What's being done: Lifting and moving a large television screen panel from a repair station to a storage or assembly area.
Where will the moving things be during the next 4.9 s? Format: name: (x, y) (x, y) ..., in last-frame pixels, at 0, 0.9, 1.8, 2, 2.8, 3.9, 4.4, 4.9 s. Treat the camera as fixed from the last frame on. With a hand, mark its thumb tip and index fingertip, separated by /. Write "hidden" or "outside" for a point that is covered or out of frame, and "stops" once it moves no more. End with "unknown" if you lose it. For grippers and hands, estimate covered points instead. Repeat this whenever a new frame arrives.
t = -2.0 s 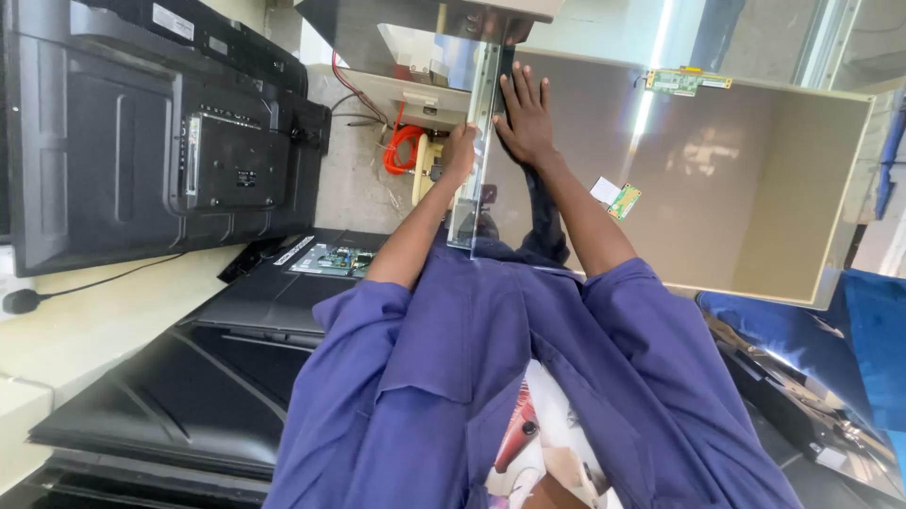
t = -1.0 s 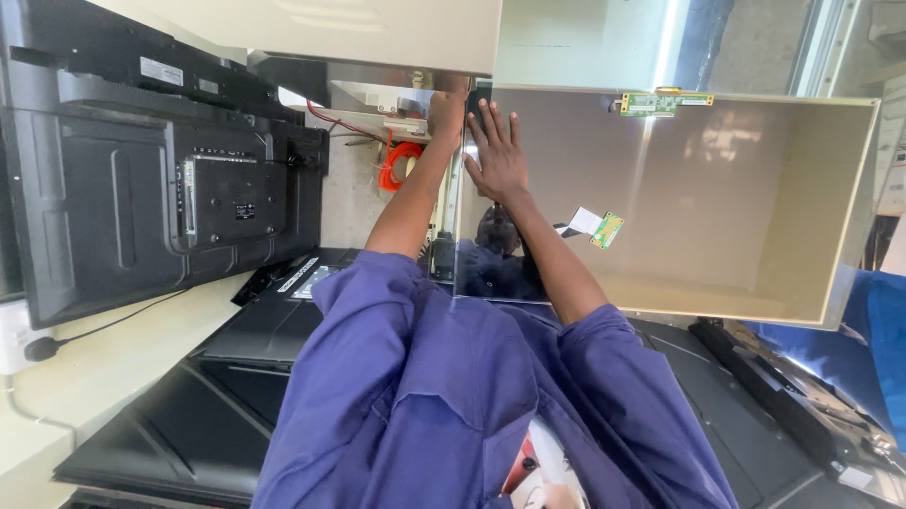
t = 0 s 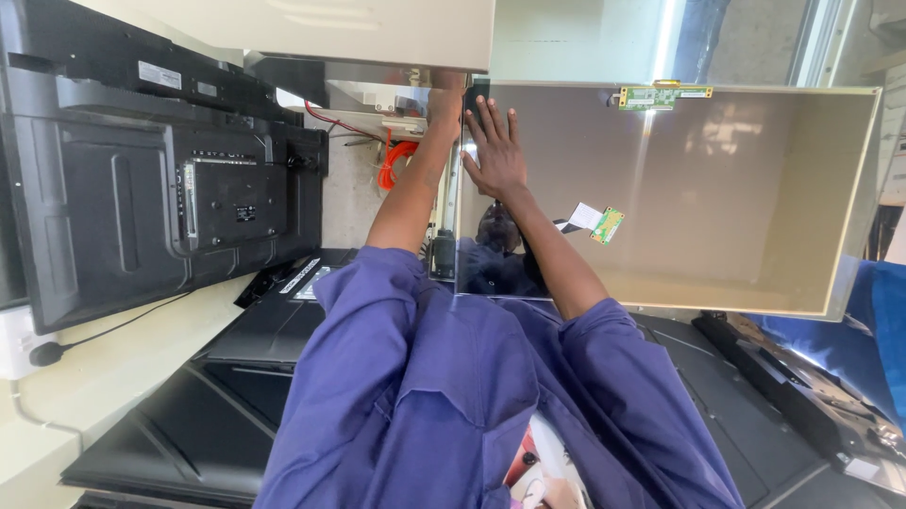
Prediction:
left hand: (459, 94)/(466, 88) (462, 86)/(465, 92) (460, 70)/(466, 84) (462, 77)/(466, 87) (446, 70)/(455, 92) (443, 74)/(452, 97) (461, 89)/(460, 94) (461, 91)/(458, 95)

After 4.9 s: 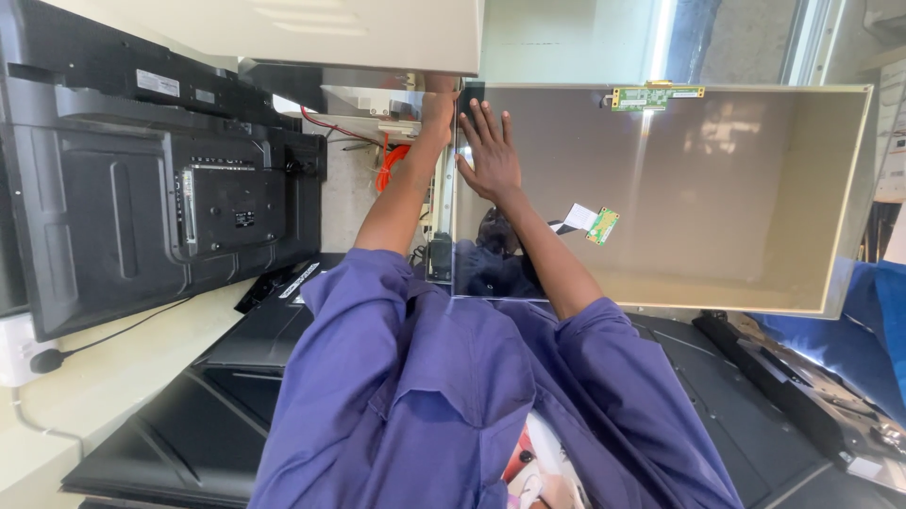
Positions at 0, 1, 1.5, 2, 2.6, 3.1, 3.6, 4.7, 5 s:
large LCD television screen panel: (661, 197) (661, 197) (661, 194) (659, 192) (659, 193) (660, 193) (658, 191) (634, 194) (624, 195)
left hand: (459, 91)/(456, 95) (449, 87)/(464, 95) (453, 87)/(462, 96) (452, 90)/(443, 100) (449, 91)/(446, 99) (453, 89)/(450, 97) (453, 104)/(448, 102) (372, 168)/(393, 156) (382, 176)/(392, 188)
right hand: (452, 152)/(460, 111) (452, 152)/(460, 112) (451, 151)/(459, 110) (449, 153)/(456, 111) (450, 154)/(457, 114) (450, 155)/(457, 114) (449, 155)/(454, 114) (430, 147)/(452, 105) (426, 183)/(446, 145)

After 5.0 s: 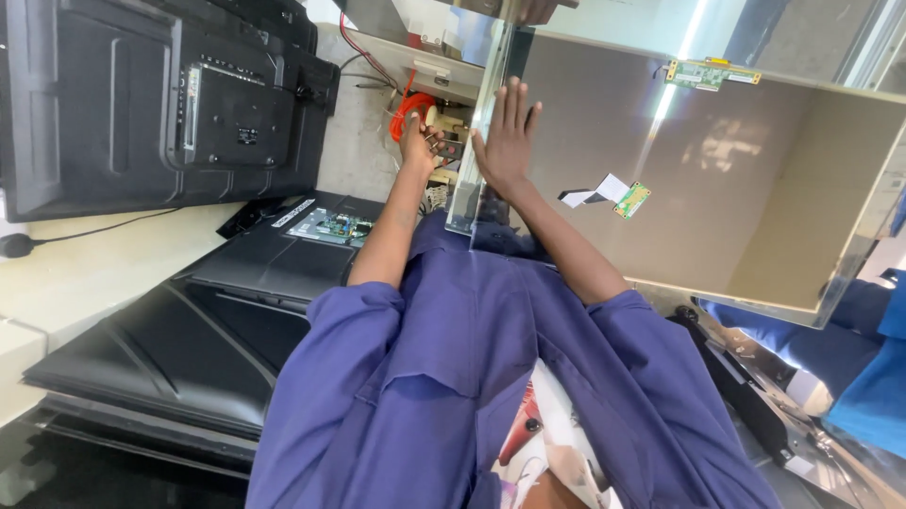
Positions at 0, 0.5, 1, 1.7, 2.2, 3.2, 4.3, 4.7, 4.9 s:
left hand: (413, 113)/(421, 128) (492, 136)/(486, 127) (492, 135)/(482, 138) stops
right hand: (471, 124)/(502, 85) (491, 112)/(518, 60) (500, 92)/(517, 57) (498, 92)/(516, 54) (499, 88)/(515, 52) (493, 93)/(515, 52) (497, 89)/(514, 52) (498, 87)/(511, 54) (501, 82)/(511, 55)

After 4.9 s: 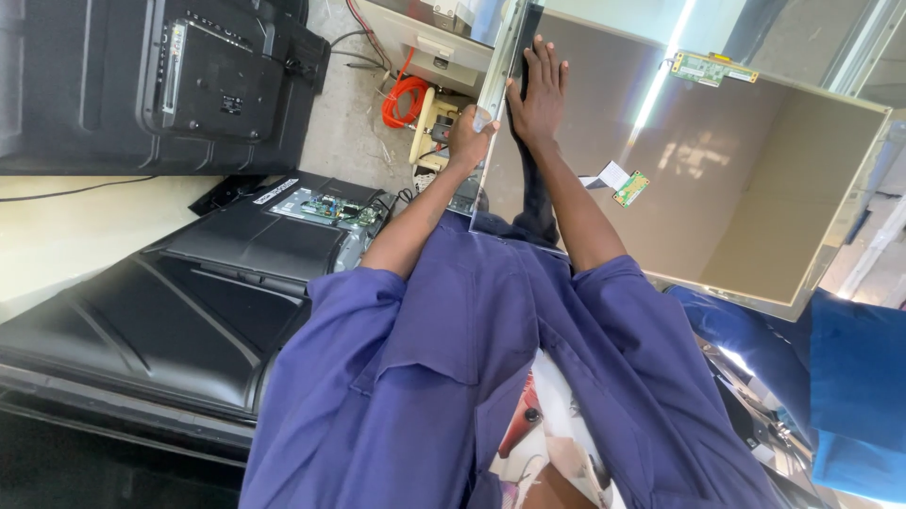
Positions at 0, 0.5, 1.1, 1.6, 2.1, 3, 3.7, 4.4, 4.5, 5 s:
left hand: (497, 122)/(485, 124) (497, 121)/(485, 124) (498, 121)/(486, 123) (498, 122)/(487, 124) (499, 122)/(486, 124) (437, 102)/(447, 110) (442, 96)/(432, 108) (371, 91)/(418, 75) (402, 109)/(393, 86) (505, 93)/(483, 75)
right hand: (511, 75)/(522, 49) (513, 72)/(521, 49) (509, 78)/(524, 50) (507, 77)/(522, 53) (510, 73)/(522, 56) (470, 145)/(480, 95) (501, 104)/(517, 61) (420, 123)/(407, 81) (425, 125)/(428, 83) (526, 102)/(536, 66)

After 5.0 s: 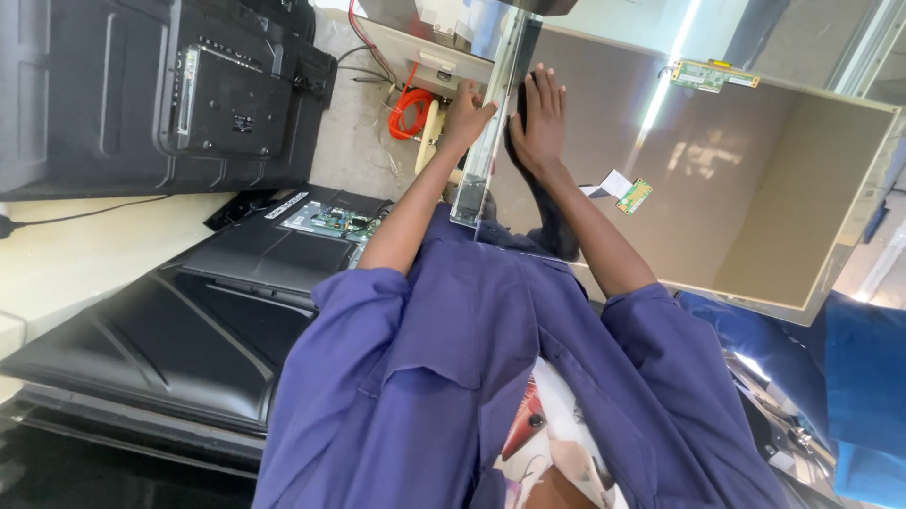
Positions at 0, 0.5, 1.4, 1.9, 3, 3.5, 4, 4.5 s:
left hand: (497, 100)/(476, 83) (506, 90)/(499, 81) (508, 84)/(497, 79) (509, 85)/(505, 86) (510, 72)/(504, 91) (499, 72)/(500, 88) (501, 107)/(493, 102) (503, 109)/(495, 111)
right hand: (518, 109)/(526, 73) (491, 127)/(519, 84) (493, 125)/(521, 80) (493, 125)/(522, 80) (496, 127)/(523, 83) (493, 126)/(522, 81) (506, 85)/(529, 40) (512, 80)/(529, 41)

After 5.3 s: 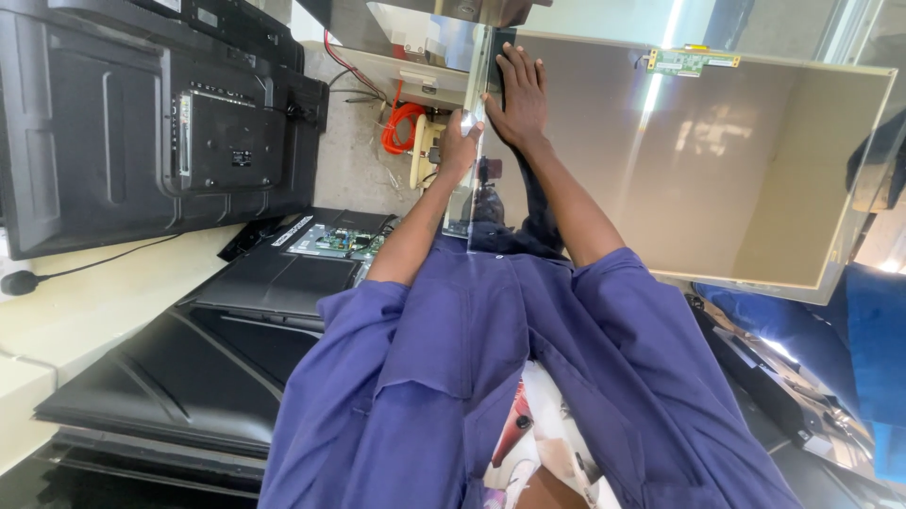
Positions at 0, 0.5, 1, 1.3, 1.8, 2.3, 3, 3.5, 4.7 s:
left hand: (479, 123)/(474, 123) (481, 124)/(474, 125) (481, 125)/(476, 126) (481, 125)/(474, 125) (482, 125)/(473, 128) (481, 125)/(473, 128) (481, 124)/(472, 129) (482, 124)/(468, 132) (423, 137)/(415, 139)
right hand: (483, 90)/(495, 56) (482, 91)/(495, 58) (484, 87)/(495, 62) (484, 96)/(494, 62) (485, 92)/(495, 63) (485, 82)/(495, 64) (482, 86)/(493, 66) (479, 81)/(493, 65) (444, 149)/(462, 97)

